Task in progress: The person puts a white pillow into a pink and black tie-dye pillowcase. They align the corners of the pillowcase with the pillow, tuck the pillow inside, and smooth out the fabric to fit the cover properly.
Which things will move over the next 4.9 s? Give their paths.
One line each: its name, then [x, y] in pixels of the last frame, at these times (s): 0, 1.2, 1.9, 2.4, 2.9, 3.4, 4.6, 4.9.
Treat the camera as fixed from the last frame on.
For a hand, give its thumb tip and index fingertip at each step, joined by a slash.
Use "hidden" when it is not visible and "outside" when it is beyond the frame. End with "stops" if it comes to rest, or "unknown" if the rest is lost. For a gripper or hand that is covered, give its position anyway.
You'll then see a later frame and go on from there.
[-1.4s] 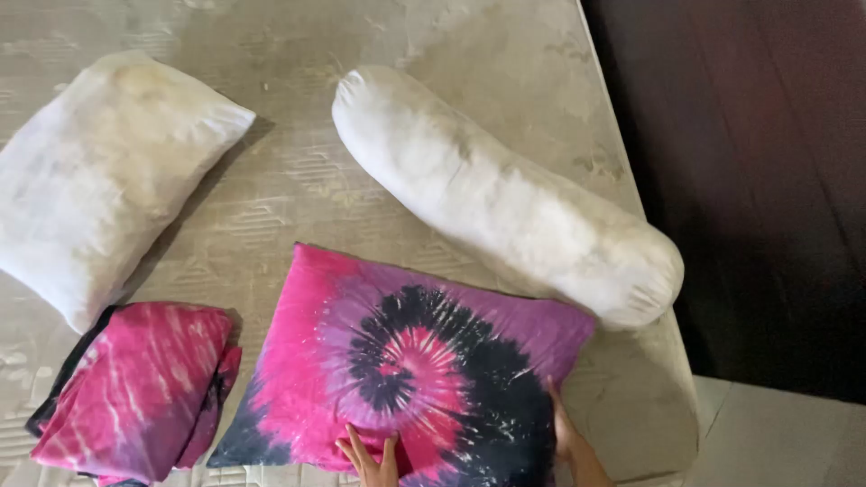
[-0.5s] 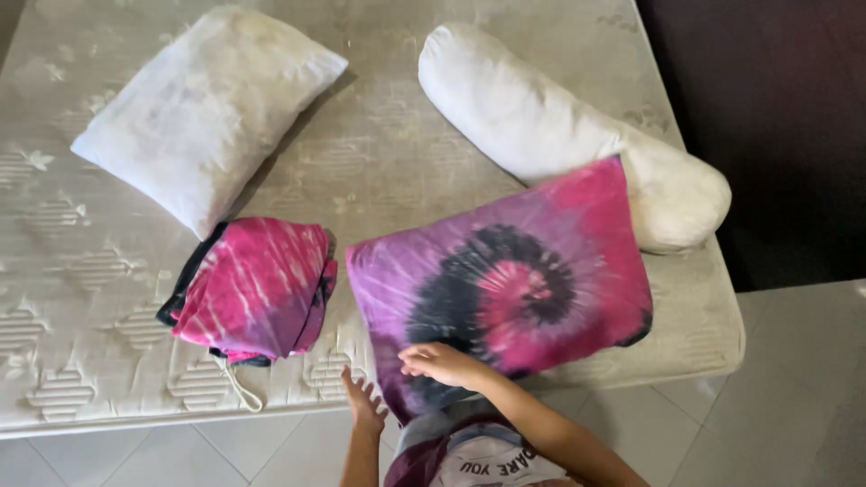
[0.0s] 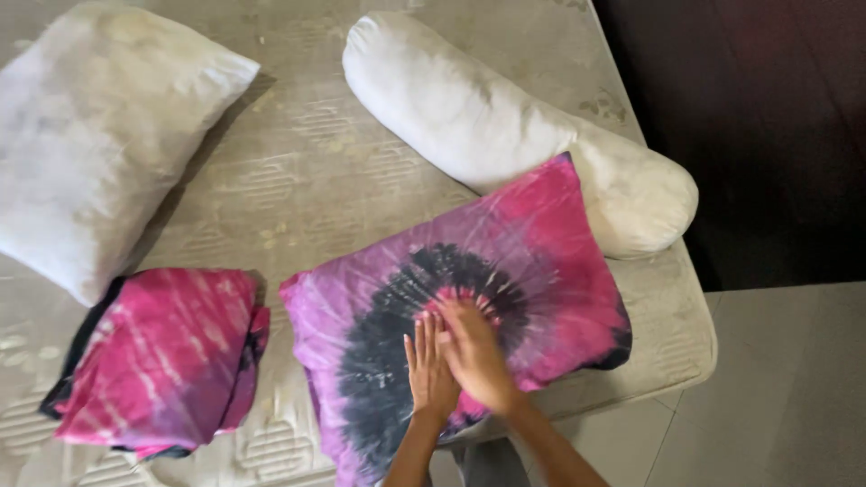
pillow in spiral tie-dye cover: [453, 318] [507, 278] [483, 296] [487, 308] [498, 323] [326, 472] outside outside
left hand: [454, 356]/[438, 321] [373, 411]/[366, 420] [353, 470]/[352, 484] unknown
right hand: [442, 336]/[436, 302] [478, 238]/[493, 206] [608, 317]/[611, 288] [530, 217]/[533, 192] [501, 231]/[525, 235] [305, 331]/[347, 314] [56, 354]/[102, 356] [9, 333]/[50, 339]

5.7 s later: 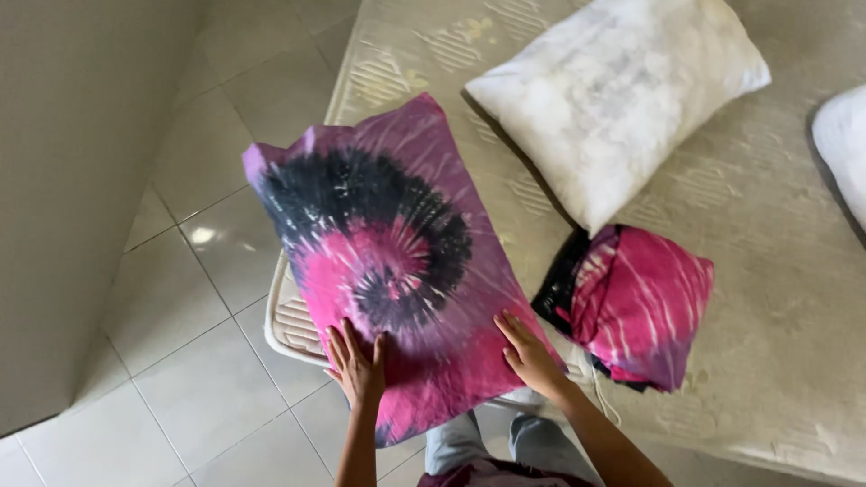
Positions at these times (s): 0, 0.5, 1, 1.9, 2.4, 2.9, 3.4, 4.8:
pillow in spiral tie-dye cover: [386, 264] [418, 256] stops
folded pink tie-dye sheet: [633, 304] [633, 304] [628, 283] [628, 319] [493, 331] [546, 319] stops
pink and black tie-dye pillowcase: hidden hidden hidden [682, 307] [609, 303] [681, 310] [677, 340] outside
left hand: [384, 339]/[341, 323] [414, 353]/[388, 348] [554, 325]/[530, 332] [517, 365]/[507, 346] [459, 410]/[452, 418] [582, 341]/[597, 342] [661, 360]/[647, 353] [764, 433]/[753, 416]
right hand: [510, 353]/[496, 318] [658, 388]/[645, 382] [629, 313]/[634, 316] [634, 353]/[625, 352] [619, 313]/[624, 310] [679, 336]/[673, 316] [669, 348]/[659, 335] outside

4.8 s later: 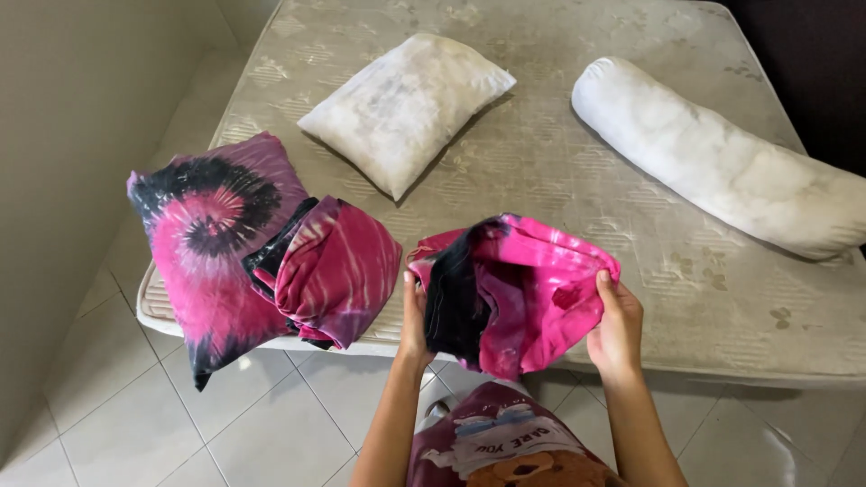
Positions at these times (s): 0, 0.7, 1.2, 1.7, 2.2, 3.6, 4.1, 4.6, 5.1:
pink and black tie-dye pillowcase: [511, 295] [609, 222] [656, 230] [636, 227] [633, 224] [623, 220] [559, 232] [499, 269] [487, 275]
stained white rectangular pillow: [406, 111] [406, 111] [406, 111] [406, 111] [406, 111] [406, 111] [406, 111] [406, 111] [410, 140]
left hand: [425, 272]/[445, 273] [594, 237]/[577, 200] [626, 219]/[630, 210] [551, 243]/[549, 229] [484, 218]/[498, 202] [530, 227]/[537, 230] [484, 280]/[489, 277] [439, 290]/[441, 284] [389, 205]/[382, 225]
right hand: [604, 274]/[595, 277] [638, 223]/[626, 223] [655, 206]/[641, 215] [701, 179]/[686, 187] [755, 213]/[747, 213] [732, 162]/[723, 174] [639, 221]/[631, 233] [551, 269]/[545, 278] [433, 164]/[433, 171]

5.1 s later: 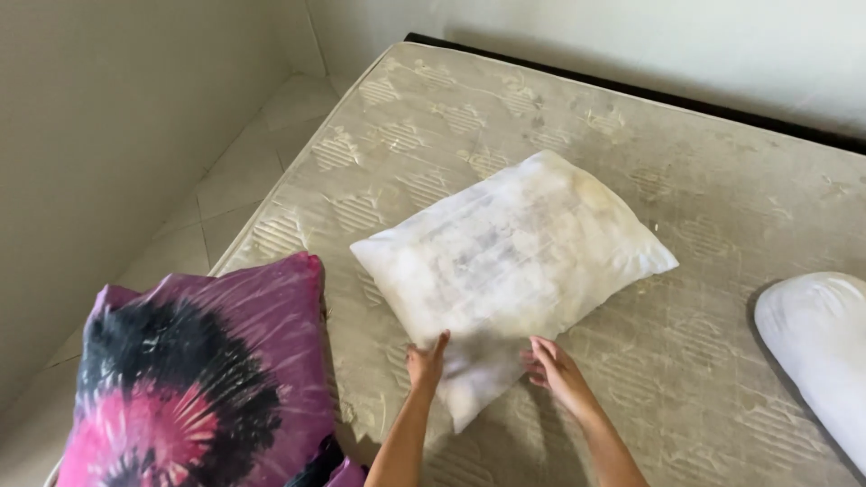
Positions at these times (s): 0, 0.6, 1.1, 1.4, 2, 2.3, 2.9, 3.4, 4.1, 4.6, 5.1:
stained white rectangular pillow: [511, 271] [501, 223] [541, 357] [590, 419] outside outside outside outside outside stops
left hand: [449, 339]/[430, 355] [460, 346]/[455, 362] [482, 350]/[432, 339] [490, 412]/[469, 417] outside outside outside outside outside outside outside
right hand: [539, 347]/[531, 340] [537, 326]/[538, 338] [611, 369]/[648, 388] [684, 432]/[680, 442] outside outside outside outside outside outside outside

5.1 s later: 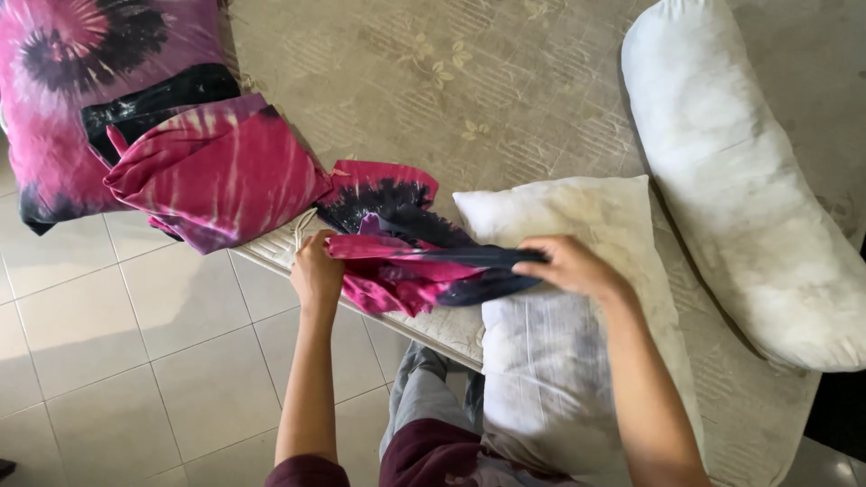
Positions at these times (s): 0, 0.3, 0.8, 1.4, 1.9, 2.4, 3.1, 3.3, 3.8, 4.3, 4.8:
pink and black tie-dye pillowcase: [413, 264] [431, 226] [445, 246] [454, 249] [428, 242] [404, 186] [445, 197] [453, 197] [460, 209] [470, 206] [452, 196]
stained white rectangular pillow: [582, 325] [582, 325] [582, 325] [582, 325] [582, 325] [541, 308] [556, 317] [554, 322] [562, 335] [564, 331] [576, 312]
left hand: [334, 247]/[333, 240] [272, 189]/[282, 186] [333, 291]/[325, 291] [548, 269]/[543, 259] [439, 187]/[445, 192] [454, 87]/[462, 87] [597, 177]/[602, 174] [599, 202]/[597, 201] [576, 219]/[581, 213] [542, 222]/[550, 212] [438, 219]/[436, 217]
right hand: [524, 273]/[516, 258] [586, 177]/[588, 165] [620, 252]/[620, 244] [572, 278]/[573, 252] [611, 198]/[673, 221] [591, 285]/[580, 267] [562, 237]/[564, 238] [566, 236]/[602, 216] [582, 229]/[584, 212] [596, 229]/[603, 225] [460, 327]/[494, 262]

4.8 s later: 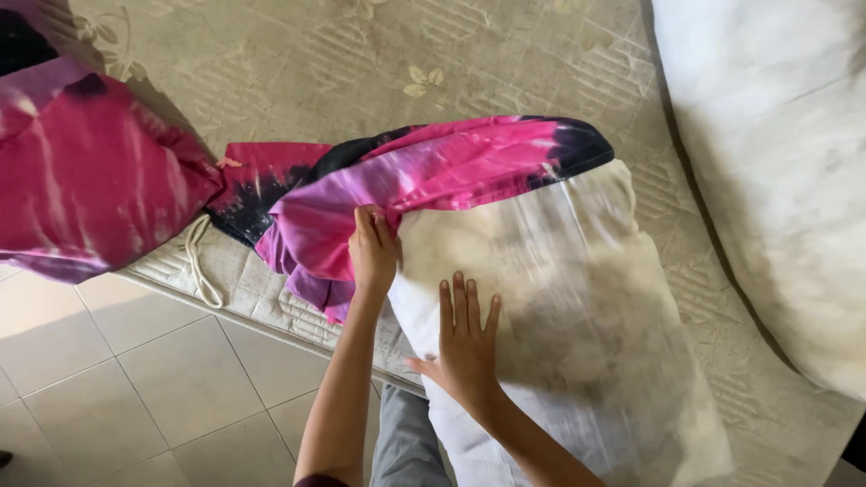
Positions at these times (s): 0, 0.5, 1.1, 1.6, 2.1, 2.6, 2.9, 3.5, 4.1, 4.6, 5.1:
pink and black tie-dye pillowcase: [399, 183] [403, 182] [403, 162] [374, 204] [400, 216] [413, 218] [428, 209] [378, 151] [410, 170] [439, 176] [454, 191]
stained white rectangular pillow: [555, 331] [544, 331] [545, 333] [531, 339] [541, 349] [543, 348] [543, 336] [443, 335] [391, 343] [386, 344] [377, 350]
left hand: [380, 216]/[378, 213] [330, 204]/[322, 163] [325, 183]/[304, 147] [369, 201]/[379, 208] [426, 267]/[412, 252] [423, 280]/[415, 265] [457, 300]/[451, 300] [384, 196]/[387, 196] [479, 266]/[463, 247] [480, 275]/[477, 272] [522, 347]/[510, 318]
right hand: [408, 354]/[447, 281] [459, 307]/[470, 290] [525, 344]/[541, 339] [506, 327]/[523, 319] [507, 315]/[515, 322] [478, 319]/[491, 332] [462, 319]/[478, 309] [537, 363]/[526, 363] [558, 261]/[570, 248] [568, 301]/[551, 301] [569, 337]/[566, 346]

